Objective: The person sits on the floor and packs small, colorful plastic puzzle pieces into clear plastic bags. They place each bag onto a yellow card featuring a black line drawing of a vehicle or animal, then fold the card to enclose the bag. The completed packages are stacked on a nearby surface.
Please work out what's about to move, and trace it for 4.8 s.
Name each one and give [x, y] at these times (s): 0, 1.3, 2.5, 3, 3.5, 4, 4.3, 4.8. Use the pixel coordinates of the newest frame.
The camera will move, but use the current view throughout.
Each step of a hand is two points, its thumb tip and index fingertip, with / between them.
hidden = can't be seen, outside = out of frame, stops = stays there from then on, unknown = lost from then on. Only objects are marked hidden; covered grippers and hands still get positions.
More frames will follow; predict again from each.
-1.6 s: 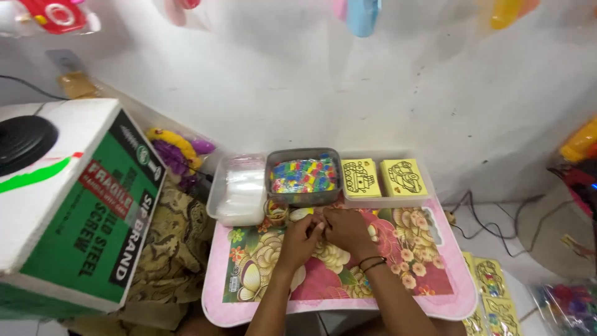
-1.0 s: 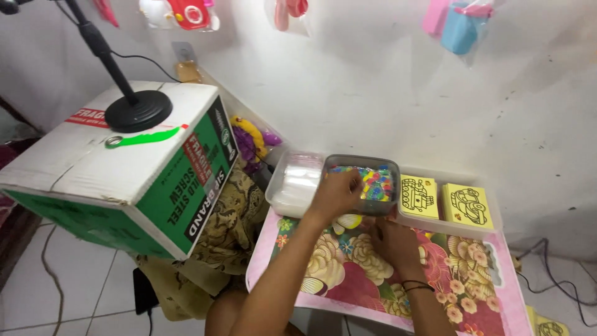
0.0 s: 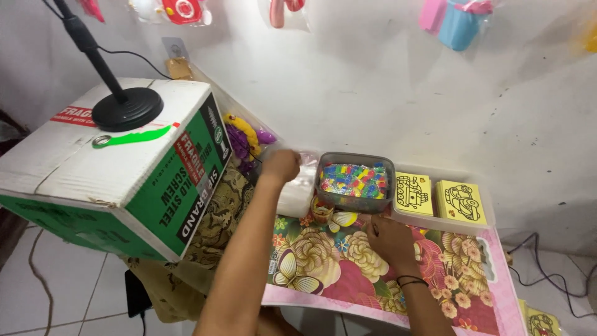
clear plastic bag: [298, 173] [374, 233] [380, 230] [379, 228] [379, 228] [381, 228] [381, 227] [376, 229]
left hand: [295, 163]/[299, 163] [352, 247]/[370, 241] [366, 225]/[359, 236] [358, 223]/[359, 229] [360, 222]/[355, 230] [364, 221]/[357, 233] [359, 218]/[361, 230] [355, 216]/[360, 223]
right hand: [369, 227]/[378, 234] [386, 231]/[381, 223] [404, 216]/[403, 216] [405, 216]/[403, 217] [410, 214]/[404, 219] [406, 215]/[401, 214] [407, 219]/[399, 219] [410, 212]/[397, 219]

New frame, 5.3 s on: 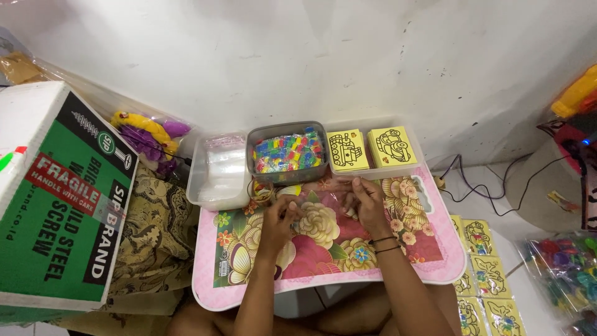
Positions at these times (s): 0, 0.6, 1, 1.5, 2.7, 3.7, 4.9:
yellow card with tank drawing: [347, 150] [347, 150] [347, 150] [347, 150] [347, 147] [366, 150] [349, 196]
left hand: [295, 200]/[302, 204] [305, 205]/[303, 213] [304, 207]/[306, 209] [308, 211]/[306, 211] [298, 203]/[299, 207] stops
right hand: [355, 176]/[339, 181] [357, 178]/[343, 190] [345, 181]/[339, 194] [335, 191]/[323, 197] [359, 148]/[368, 148] [392, 147]/[392, 139] [372, 175]/[368, 173]

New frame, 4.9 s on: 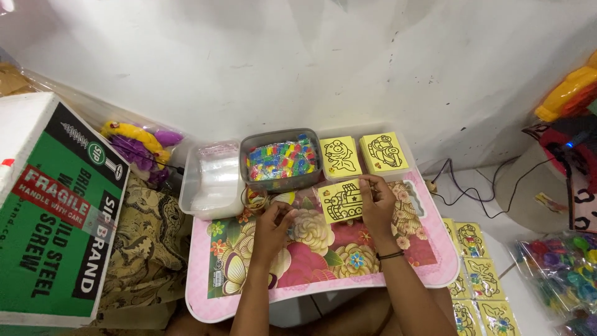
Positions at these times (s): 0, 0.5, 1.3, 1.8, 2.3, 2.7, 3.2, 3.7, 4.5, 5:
yellow card with tank drawing: [342, 202] [334, 205] [312, 207] [303, 211] [307, 212] [304, 212] stops
left hand: [295, 213]/[295, 212] [299, 213]/[301, 211] [297, 217]/[293, 213] [295, 216]/[293, 208] [300, 223]/[297, 216] [298, 222]/[296, 211] [295, 221]/[292, 209] [278, 208]/[289, 211] [278, 208]/[292, 215] [289, 212]/[291, 206]
right hand: [364, 180]/[361, 179] [336, 200]/[346, 179] [336, 200]/[336, 193] [327, 205]/[325, 197] [324, 210]/[329, 207] [325, 210]/[330, 204] [326, 209]/[323, 201] [336, 195]/[327, 192] [343, 193]/[326, 193] [344, 192]/[326, 188]

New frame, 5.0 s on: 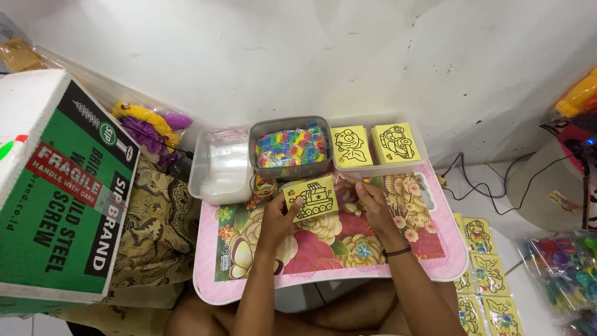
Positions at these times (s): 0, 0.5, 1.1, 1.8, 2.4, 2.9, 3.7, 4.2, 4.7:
right hand: [356, 181]/[338, 178] [359, 182]/[342, 179] [357, 182]/[348, 168] [355, 182]/[345, 172] [367, 179]/[355, 169] [382, 174]/[376, 167] [288, 157]/[288, 163] [284, 160]/[294, 169] [299, 151]/[288, 137]

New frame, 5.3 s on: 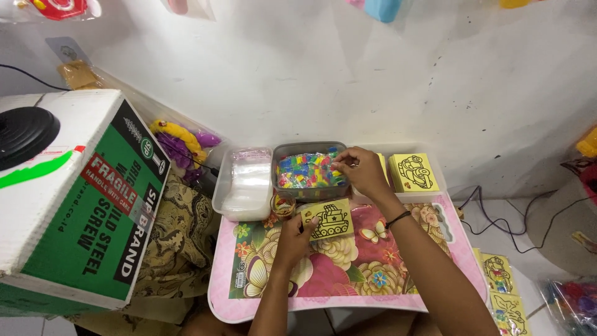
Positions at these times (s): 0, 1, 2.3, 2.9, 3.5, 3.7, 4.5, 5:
clear plastic bag: [340, 217] [341, 218] [343, 238] [348, 242] stops
yellow card with tank drawing: [327, 219] [327, 220] [332, 239] [335, 244] stops
strip of colorful plastic pieces: [335, 170] [394, 202] [345, 225] [337, 228] [332, 228] [333, 228] [329, 231] [326, 234]
left hand: [315, 218]/[320, 221] [315, 222]/[320, 222] [323, 231]/[322, 243] [325, 241]/[326, 244] [324, 237]/[322, 247] [327, 238]/[324, 247] [324, 241]/[326, 243] [330, 239]/[318, 255]
right hand: [335, 167]/[335, 161] [393, 194]/[392, 188] [352, 232]/[354, 221] [340, 234]/[347, 230] [344, 234]/[346, 230] [342, 232]/[343, 229] [341, 235]/[342, 233] [346, 232]/[341, 234]

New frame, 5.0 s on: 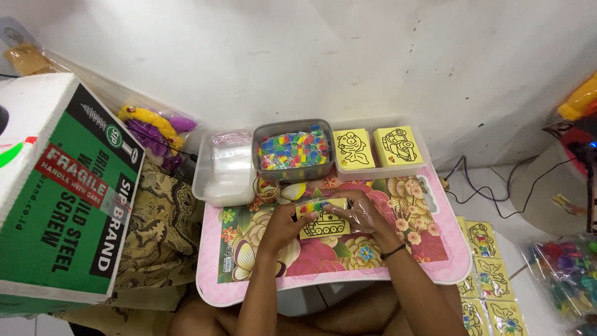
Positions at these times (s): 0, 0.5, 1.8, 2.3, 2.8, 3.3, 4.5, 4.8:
left hand: [316, 212]/[305, 229] [313, 214]/[313, 222] [311, 213]/[311, 219] [310, 206]/[308, 217] [310, 204]/[310, 216] [309, 203]/[309, 214] [308, 204]/[311, 208] [307, 205]/[310, 207]

